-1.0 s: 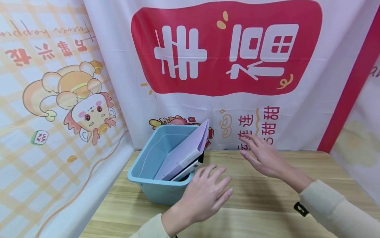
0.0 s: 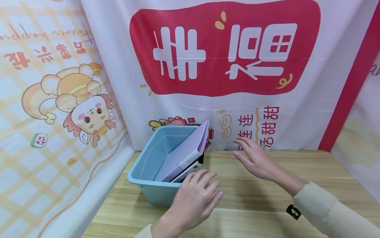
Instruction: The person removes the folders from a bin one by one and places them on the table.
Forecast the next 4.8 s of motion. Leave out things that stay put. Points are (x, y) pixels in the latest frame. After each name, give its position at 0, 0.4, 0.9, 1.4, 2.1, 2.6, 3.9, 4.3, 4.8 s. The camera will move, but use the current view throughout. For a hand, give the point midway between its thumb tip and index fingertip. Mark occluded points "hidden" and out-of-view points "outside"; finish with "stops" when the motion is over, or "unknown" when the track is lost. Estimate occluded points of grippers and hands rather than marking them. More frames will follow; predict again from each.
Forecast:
left hand: (218, 188) (212, 187) (201, 183) (191, 182) (176, 179) (168, 180) (161, 180) (159, 186) (158, 187)
right hand: (230, 146) (228, 146) (226, 147) (220, 147) (213, 148) (209, 149) (202, 146) (199, 145) (196, 141)

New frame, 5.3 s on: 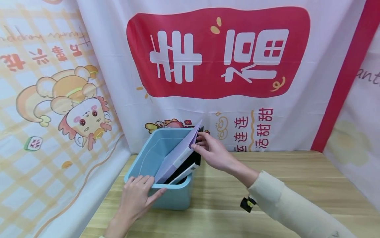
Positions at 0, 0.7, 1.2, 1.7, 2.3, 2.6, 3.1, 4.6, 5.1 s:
lavender folder: (179, 153) (176, 152) (172, 153) (171, 152) (171, 151) (171, 149) (172, 147) (177, 143) (179, 142)
right hand: (191, 139) (184, 139) (173, 143) (171, 139) (172, 140) (171, 140) (172, 140) (187, 132) (191, 128)

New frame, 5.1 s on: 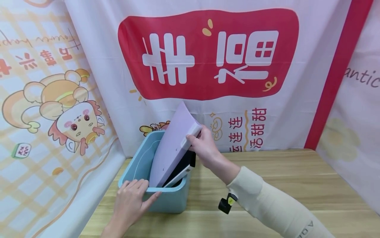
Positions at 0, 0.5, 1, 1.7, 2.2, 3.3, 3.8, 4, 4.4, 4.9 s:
lavender folder: (173, 144) (175, 143) (176, 142) (179, 138) (179, 138) (181, 141) (184, 142) (187, 142) (191, 142) (196, 143)
right hand: (185, 130) (189, 126) (195, 121) (203, 114) (207, 111) (216, 110) (223, 109) (225, 109) (231, 110) (237, 110)

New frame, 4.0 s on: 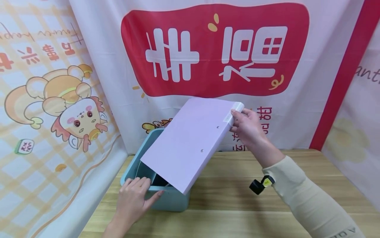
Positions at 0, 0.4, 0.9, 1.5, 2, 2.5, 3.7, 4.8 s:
lavender folder: (191, 141) (195, 141) (200, 142) (209, 141) (214, 140) (218, 139) (227, 149) hidden
right hand: (231, 108) (237, 108) (243, 108) (248, 108) (254, 107) (256, 108) (259, 114) unknown

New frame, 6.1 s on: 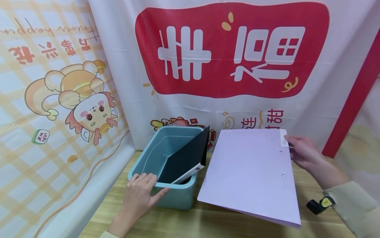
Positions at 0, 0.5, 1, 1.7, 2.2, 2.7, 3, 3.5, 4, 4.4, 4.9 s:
lavender folder: (249, 172) (244, 176) (241, 179) (236, 181) (234, 180) (233, 181) (232, 182) (231, 184) (231, 186) stops
right hand: (278, 136) (272, 140) (266, 144) (258, 145) (258, 144) (255, 145) (253, 148) (252, 151) (248, 153) (248, 156) (249, 158)

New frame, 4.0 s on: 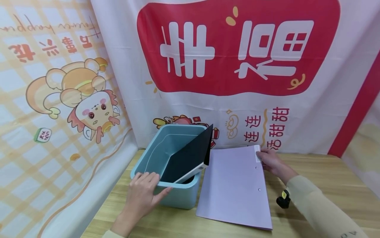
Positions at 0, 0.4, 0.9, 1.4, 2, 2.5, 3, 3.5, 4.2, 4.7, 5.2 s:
right hand: (252, 152) (252, 155) (253, 157) (254, 159) (253, 161) (255, 162) (255, 160) (252, 159) (245, 160) (241, 160) (238, 160)

